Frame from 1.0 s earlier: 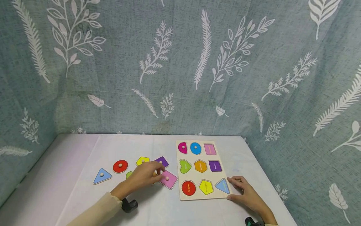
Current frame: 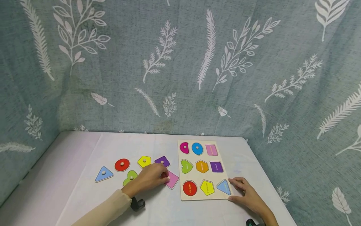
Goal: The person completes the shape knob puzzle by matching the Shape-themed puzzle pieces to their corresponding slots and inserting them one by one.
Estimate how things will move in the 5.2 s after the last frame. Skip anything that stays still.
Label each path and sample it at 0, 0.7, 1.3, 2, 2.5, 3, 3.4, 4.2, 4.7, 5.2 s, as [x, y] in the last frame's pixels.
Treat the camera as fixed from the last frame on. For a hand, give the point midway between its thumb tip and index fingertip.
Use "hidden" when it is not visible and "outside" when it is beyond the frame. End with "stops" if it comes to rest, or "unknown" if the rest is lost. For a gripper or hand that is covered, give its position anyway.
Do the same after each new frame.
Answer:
pink rectangle puzzle piece: [170, 180] [170, 180] [170, 180] [170, 179] [170, 178] [170, 178] [173, 174] [177, 172] [182, 170] [188, 167]
left hand: [165, 178] [164, 179] [163, 179] [164, 178] [165, 177] [165, 177] [168, 173] [172, 171] [176, 169] [182, 168]

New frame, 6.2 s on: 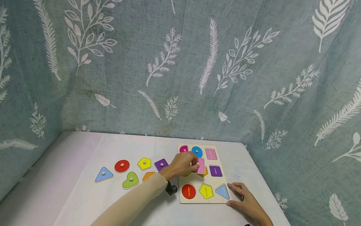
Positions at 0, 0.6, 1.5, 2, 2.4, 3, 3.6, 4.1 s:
pink rectangle puzzle piece: [199, 166] [204, 163] [210, 155] stops
left hand: [193, 166] [198, 162] [203, 155] [202, 154] [203, 153] [205, 152] [204, 152] [198, 154]

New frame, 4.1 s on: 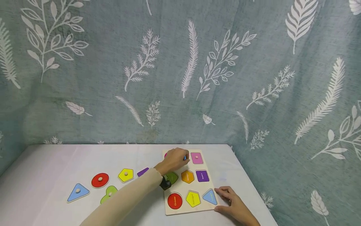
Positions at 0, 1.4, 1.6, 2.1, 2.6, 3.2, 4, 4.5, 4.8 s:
green heart puzzle piece: [110, 195] [110, 195] [110, 195] [111, 196] [111, 196] [110, 196] [112, 195] [112, 192] [120, 187]
left hand: [184, 160] [106, 188] [106, 192] [106, 198] [107, 197] [108, 195] [106, 196] [105, 191] [113, 186]

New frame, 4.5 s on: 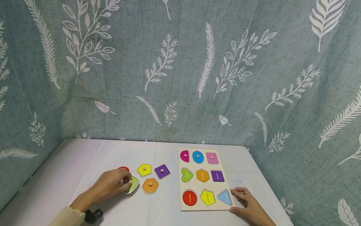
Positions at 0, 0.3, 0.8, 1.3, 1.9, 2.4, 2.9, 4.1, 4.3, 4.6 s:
green heart puzzle piece: [131, 184] [139, 180] [152, 177] [160, 175] [172, 172] [179, 172] [186, 173] stops
left hand: [126, 182] [133, 178] [146, 175] [155, 174] [167, 172] [173, 170] [180, 172] [182, 175] [181, 174] [175, 168]

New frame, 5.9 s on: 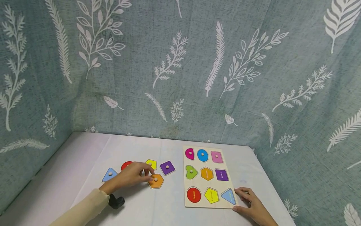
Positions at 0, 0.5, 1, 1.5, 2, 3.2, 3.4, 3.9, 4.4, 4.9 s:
orange hexagon puzzle piece: [156, 181] [156, 181] [156, 181] [156, 181] [156, 181] [164, 173] [169, 173] [179, 172] [188, 172] [198, 173]
left hand: [150, 177] [150, 178] [151, 179] [153, 179] [153, 180] [159, 175] [164, 174] [174, 172] [183, 171] [194, 172]

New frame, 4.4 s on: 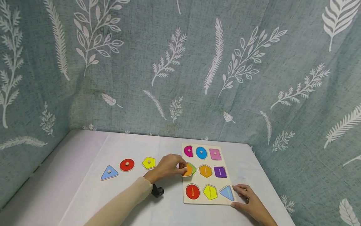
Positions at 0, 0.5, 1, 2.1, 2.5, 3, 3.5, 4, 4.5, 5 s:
orange hexagon puzzle piece: [187, 169] [197, 171] [204, 171] stops
left hand: [182, 169] [193, 170] [200, 170] [202, 170] [201, 169] [185, 164] [164, 161] [163, 162] stops

